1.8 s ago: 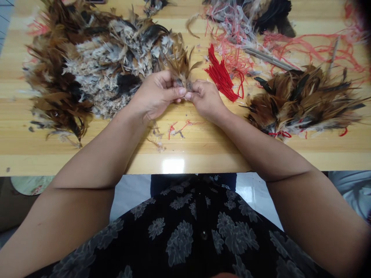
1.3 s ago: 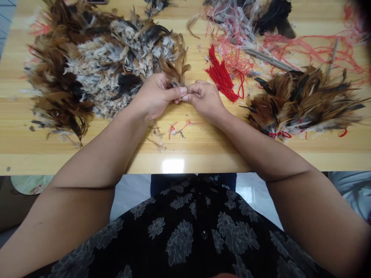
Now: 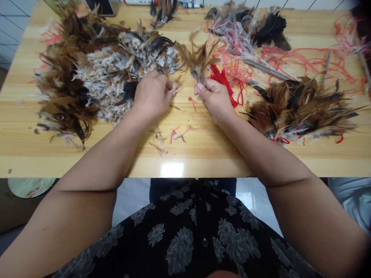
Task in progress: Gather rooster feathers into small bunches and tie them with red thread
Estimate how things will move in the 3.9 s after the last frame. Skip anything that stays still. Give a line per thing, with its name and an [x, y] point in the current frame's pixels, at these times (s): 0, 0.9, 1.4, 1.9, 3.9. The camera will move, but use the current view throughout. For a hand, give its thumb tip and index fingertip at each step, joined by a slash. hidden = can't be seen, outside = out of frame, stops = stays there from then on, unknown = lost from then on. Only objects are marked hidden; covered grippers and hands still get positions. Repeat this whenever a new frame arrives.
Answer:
small bunch of brown feathers: [198, 62] [195, 65] [190, 68] stops
small brown feather: [169, 79] [170, 75] [181, 79] hidden hidden
left hand: [183, 94]/[166, 89] [184, 76]/[166, 82] [192, 85]/[178, 91] [193, 86]/[179, 85] [192, 85]/[178, 85]
right hand: [189, 83]/[194, 96] [181, 79]/[189, 96] [178, 85]/[188, 98] [179, 90]/[188, 100] [178, 90]/[190, 100]

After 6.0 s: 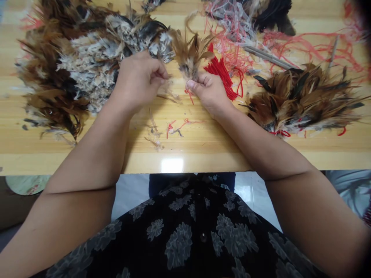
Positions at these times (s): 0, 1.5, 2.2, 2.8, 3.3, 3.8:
left hand: [165, 85]/[167, 78] [196, 77]/[174, 80] [193, 83]/[177, 86] [197, 86]/[176, 84] [190, 89]/[174, 84] [184, 92]/[179, 87]

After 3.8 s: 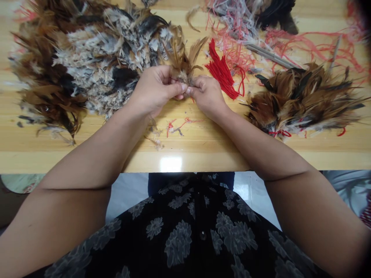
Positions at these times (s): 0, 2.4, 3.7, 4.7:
small bunch of brown feathers: [184, 60] [186, 58] [173, 63] [187, 50]
left hand: [184, 91]/[179, 85] [194, 88]/[174, 78] [192, 82]/[176, 84] [172, 78]/[166, 72]
right hand: [182, 88]/[190, 94] [177, 86]/[190, 92] [165, 89]/[180, 97] [180, 77]/[192, 87]

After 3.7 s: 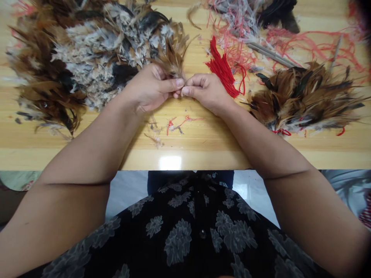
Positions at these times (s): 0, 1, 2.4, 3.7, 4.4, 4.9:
small bunch of brown feathers: [173, 60] [188, 48] [192, 44] [192, 43] [191, 44] [191, 46]
thin brown feather: hidden [166, 93] [175, 93] [167, 77] [176, 93] [176, 93]
curved brown feather: hidden hidden hidden hidden [158, 68] [169, 70]
left hand: [192, 80]/[177, 82] [173, 75]/[167, 69] [174, 92]/[175, 93] [157, 70]/[152, 70] [152, 82]/[150, 83] [153, 77]/[156, 72]
right hand: [166, 86]/[180, 95] [180, 75]/[192, 85] [185, 70]/[194, 82] [182, 65]/[194, 84] [182, 67]/[191, 84] [182, 69]/[190, 84]

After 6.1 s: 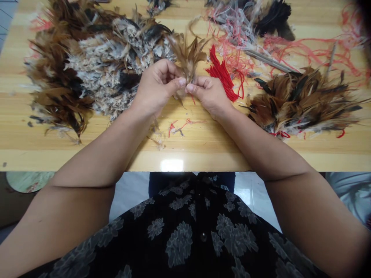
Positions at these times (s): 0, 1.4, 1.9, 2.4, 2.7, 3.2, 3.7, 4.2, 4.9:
dark curved feather: hidden hidden hidden [162, 75] [161, 65] [174, 71] [179, 75] [182, 80] [179, 87]
left hand: [192, 74]/[176, 78] [173, 94]/[173, 92] [170, 74]/[171, 65] [160, 89]/[164, 88] [155, 82]/[157, 78] [178, 85]/[171, 85] [179, 84]/[174, 84] [190, 86]/[183, 83] [168, 89]/[174, 89]
right hand: [172, 78]/[187, 92] [174, 87]/[190, 96] [181, 85]/[189, 94] [184, 79]/[189, 90] [183, 78]/[189, 89] [178, 82]/[188, 92] [178, 85]/[188, 93] [176, 81]/[188, 87] [182, 84]/[190, 92]

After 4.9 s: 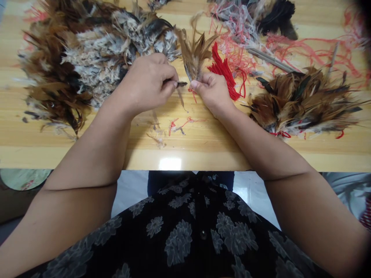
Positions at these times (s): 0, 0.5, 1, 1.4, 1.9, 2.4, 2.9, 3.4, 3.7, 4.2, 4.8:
small bunch of brown feathers: [193, 56] [190, 60] [187, 61] [186, 62] [192, 56] [192, 56] [176, 52] [172, 49] stops
dark curved feather: [180, 84] [180, 86] [180, 87] [180, 88] [185, 70] hidden hidden hidden hidden hidden hidden
left hand: [169, 87]/[175, 87] [169, 87]/[175, 89] [172, 90]/[174, 94] [174, 92]/[168, 93] [175, 76]/[167, 61] [200, 79]/[182, 86] [192, 73]/[177, 77] [187, 63]/[172, 69] [188, 63]/[173, 68] [187, 63]/[173, 68] [188, 61]/[171, 72]
right hand: [183, 82]/[191, 90] [181, 84]/[194, 93] [180, 86]/[195, 93] [180, 87]/[191, 94] [183, 81]/[190, 90] [173, 78]/[189, 92] [168, 78]/[184, 93] [173, 81]/[185, 90] [172, 78]/[185, 89] [169, 71]/[187, 88] [169, 73]/[187, 89]

